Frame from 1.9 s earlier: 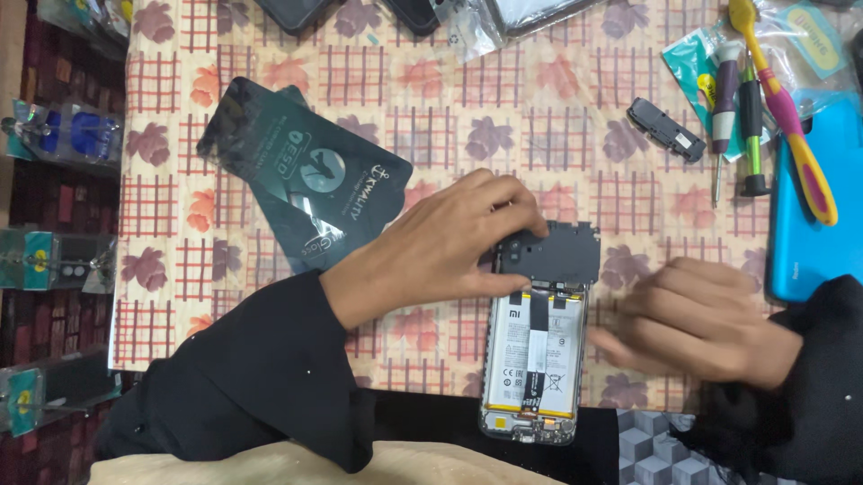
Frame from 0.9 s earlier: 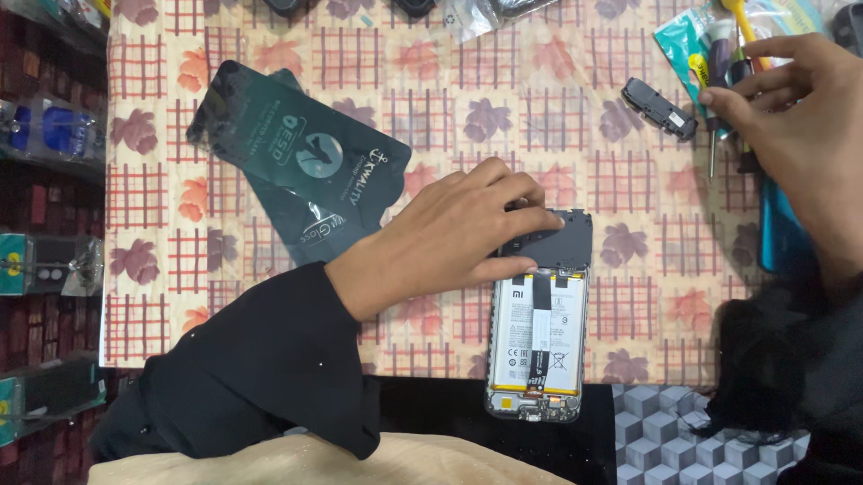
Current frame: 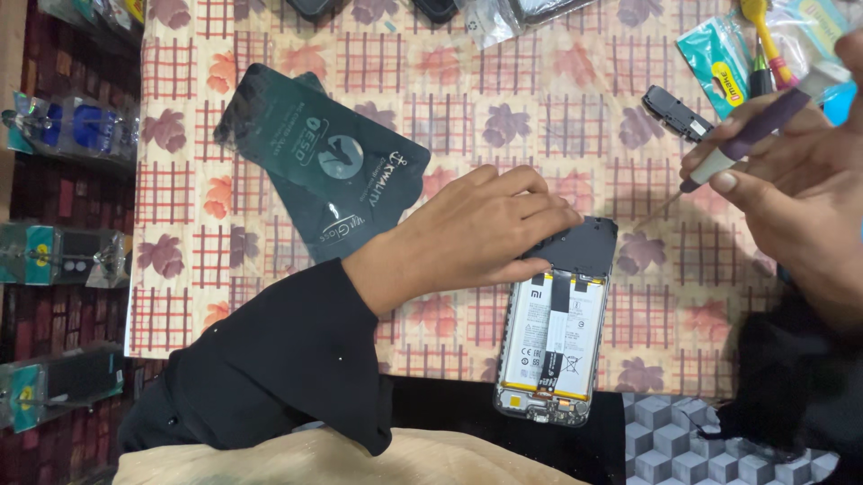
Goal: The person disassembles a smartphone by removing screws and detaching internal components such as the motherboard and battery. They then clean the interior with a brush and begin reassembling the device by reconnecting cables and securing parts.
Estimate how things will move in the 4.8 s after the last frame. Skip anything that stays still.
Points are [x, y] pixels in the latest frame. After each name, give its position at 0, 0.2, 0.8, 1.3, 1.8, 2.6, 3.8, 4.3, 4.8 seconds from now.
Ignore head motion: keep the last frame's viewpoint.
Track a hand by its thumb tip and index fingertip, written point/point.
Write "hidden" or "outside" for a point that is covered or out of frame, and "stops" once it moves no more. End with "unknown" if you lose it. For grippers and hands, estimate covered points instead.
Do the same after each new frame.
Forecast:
purple and white screwdriver: [750, 137] [758, 171] [648, 257] [627, 278] [640, 274] [777, 161] [732, 91] stops
green and black screwdriver: [760, 78] [760, 78] [760, 78] [760, 78] [760, 78] [760, 78] outside [712, 201] [662, 219]
right hand: [725, 172]/[834, 68] [708, 196]/[832, 115] [626, 277]/[716, 231] [602, 304]/[640, 286] [592, 278]/[641, 256] [690, 184]/[767, 119] [804, 98]/[834, 58] [664, 226]/[760, 172] [632, 224]/[713, 199]

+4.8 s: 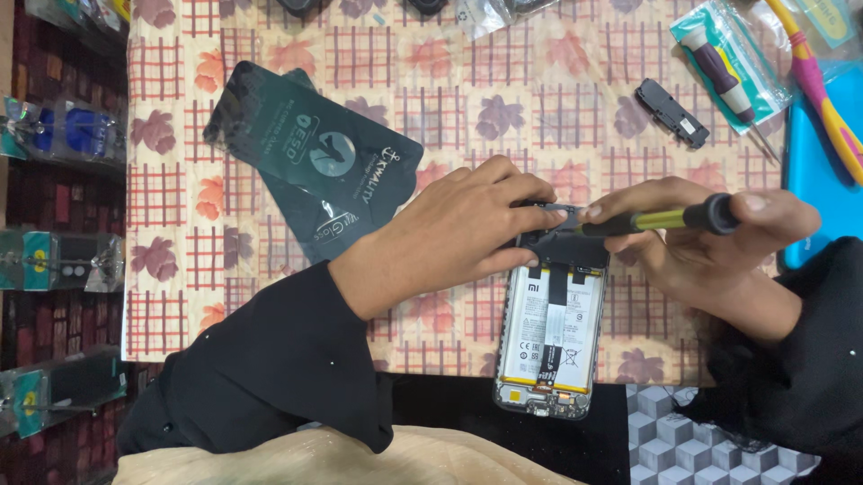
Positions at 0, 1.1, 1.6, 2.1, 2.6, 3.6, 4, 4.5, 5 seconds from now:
green and black screwdriver: [650, 222] [633, 241] [629, 221] [634, 231] [614, 251] [647, 262] [620, 261] [620, 259] [630, 253]
right hand: [628, 223]/[707, 196] [593, 266]/[639, 224] [602, 247]/[663, 186] [593, 246]/[664, 202] [592, 241]/[576, 232] [573, 279]/[654, 237] [573, 286]/[648, 255] [579, 284]/[614, 255] [586, 270]/[649, 224]

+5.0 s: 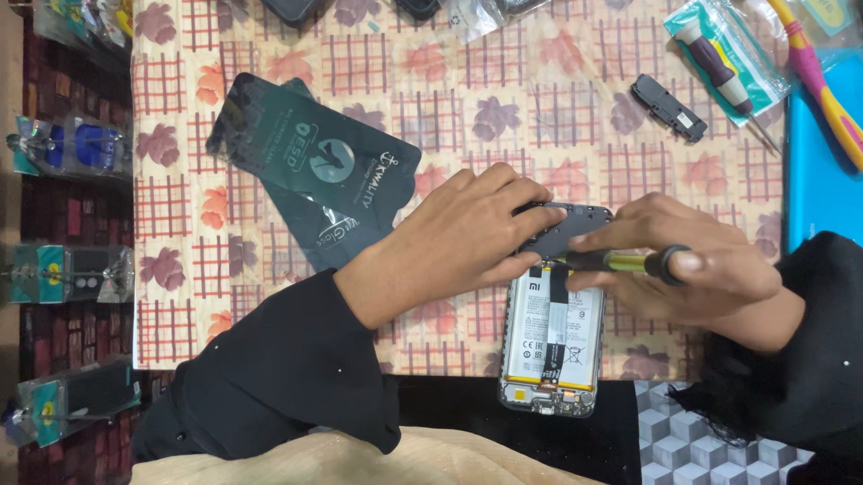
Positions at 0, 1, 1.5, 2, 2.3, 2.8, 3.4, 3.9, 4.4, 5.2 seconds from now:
opened smartphone: [556, 311] [556, 314] [553, 313] [550, 304] [545, 295] [540, 253] stops
black motherboard cover: [564, 233] [555, 237] [559, 238] [557, 230] [547, 221] [545, 179] [538, 182] stops
green and black screwdriver: [620, 261] [604, 260] [666, 223] [732, 220] [707, 256] [677, 271] [697, 181] [711, 123] [618, 307] [580, 340]
small black speaker module: [669, 108] [669, 108] [669, 108] [669, 108] [669, 108] [669, 108] [669, 108] [635, 155] [545, 345] [533, 344]
left hand: [530, 266]/[556, 211] [529, 290]/[555, 212] [529, 344]/[568, 205] [530, 334]/[563, 201] [531, 315]/[560, 168] [528, 260]/[542, 158] [510, 199]/[509, 135] [518, 177]/[523, 128] [513, 170]/[514, 125] [529, 323]/[562, 185]
right hand: [587, 273]/[646, 227] [575, 296]/[602, 261] [603, 234]/[768, 187] [645, 223]/[856, 220] [609, 262]/[659, 228] [596, 295]/[603, 259] [687, 183]/[707, 129] [681, 186]/[685, 143] [604, 328]/[602, 315] [593, 356]/[570, 334]

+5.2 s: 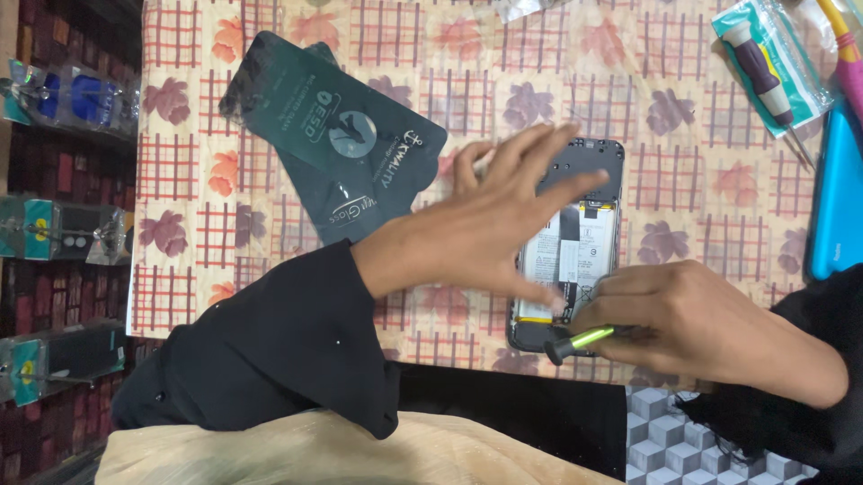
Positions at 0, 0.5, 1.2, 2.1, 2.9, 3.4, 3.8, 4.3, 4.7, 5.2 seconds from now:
opened smartphone: [568, 247] [570, 246] [575, 242] [575, 238] [571, 249] [571, 249] [571, 249] [571, 249] [578, 271] [582, 291]
black motherboard cover: [580, 168] [583, 169] [587, 165] [584, 160] [576, 170] [576, 170] [576, 170] [576, 170] [590, 193] [592, 215]
green and black screwdriver: [593, 337] [592, 354] [603, 307] [671, 361] [792, 258] [811, 190] [791, 177] [768, 203] [766, 205] [700, 197]
small black speaker module: [547, 337] [550, 342] [555, 340] [556, 338] [570, 337] [591, 349] [570, 220] [458, 116] stops
left hand: [544, 316]/[594, 177] [545, 356]/[606, 187] [557, 359]/[602, 187] [555, 353]/[599, 195] [564, 376]/[618, 284] [580, 384]/[599, 344] [578, 244]/[594, 197] [552, 202]/[565, 123] [559, 253]/[584, 161] [569, 273]/[583, 181]
right hand: [604, 354]/[583, 330] [603, 371]/[574, 344] [596, 349]/[612, 306] [728, 395]/[638, 382] [849, 255]/[796, 248] [768, 197]/[829, 177] [725, 187]/[793, 155] [684, 204]/outside [686, 210]/outside [640, 205]/[753, 169]

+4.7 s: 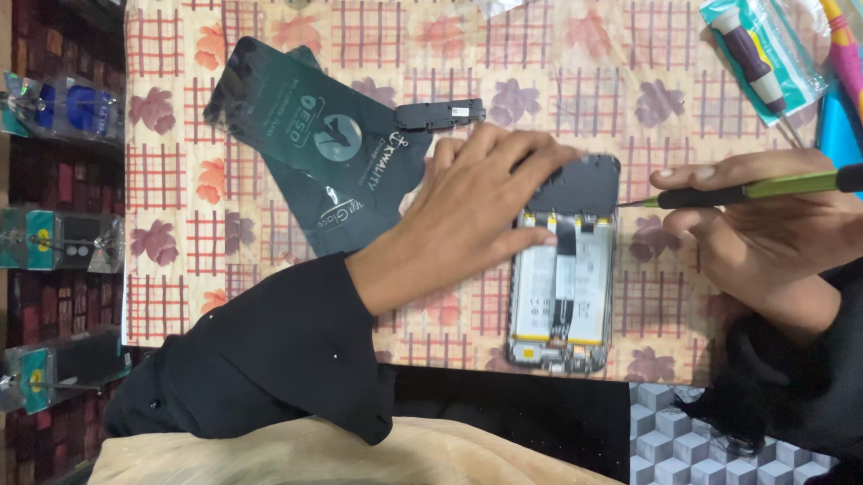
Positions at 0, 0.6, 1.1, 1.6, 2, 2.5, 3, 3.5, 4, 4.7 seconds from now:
opened smartphone: [565, 264] [569, 284] [574, 281] stops
black motherboard cover: [574, 186] [577, 208] [582, 205] [585, 207] [584, 205] [583, 202] [584, 206] [584, 206] [584, 204] [590, 201]
green and black screwdriver: [748, 193] [683, 187] [637, 170] [657, 195] [657, 201] [650, 198] [662, 201] [638, 217] [663, 208] [667, 254]
left hand: [548, 247]/[569, 154] [558, 267]/[569, 174] [558, 263]/[569, 173] [561, 269]/[571, 174] [555, 265]/[569, 170] [552, 262]/[569, 171] [551, 241]/[570, 170] [551, 239]/[572, 170] stops
right hand: [673, 200]/[856, 169] [626, 197]/[731, 157] [624, 197]/[691, 136] [620, 233]/[725, 173] [630, 212]/[744, 181] [641, 217]/[741, 175] [648, 213]/[721, 178] [622, 227]/[702, 208] [621, 216]/[716, 186] [642, 267]/[644, 219]

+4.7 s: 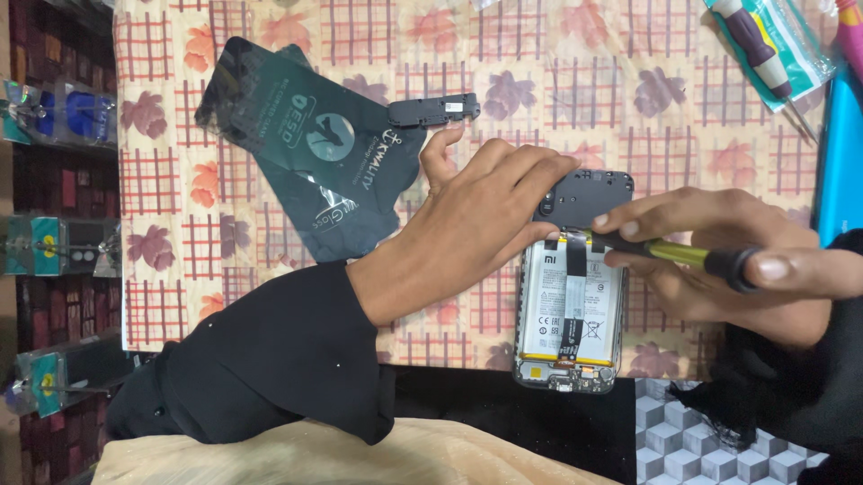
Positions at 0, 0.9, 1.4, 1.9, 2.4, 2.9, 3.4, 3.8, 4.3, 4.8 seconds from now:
green and black screwdriver: [667, 251] [643, 240] [643, 239] [653, 227] [643, 237] [654, 228] [696, 236] [688, 206] [704, 196] [652, 237]
left hand: [552, 236]/[572, 165] [549, 236]/[569, 165] [549, 236]/[571, 167] [551, 241]/[576, 172] [553, 236]/[576, 170] [565, 229]/[585, 170] [548, 254]/[580, 174] [548, 254]/[574, 167] [545, 235]/[577, 182] [552, 234]/[569, 195]
right hand: [642, 264]/[642, 216] [619, 255]/[688, 227] [621, 265]/[700, 223] [615, 248]/[728, 200] [613, 249]/[710, 208] [623, 254]/[731, 209] [644, 241]/[696, 198] [643, 211]/[791, 173] [652, 202]/[813, 181] [712, 235]/[631, 235]

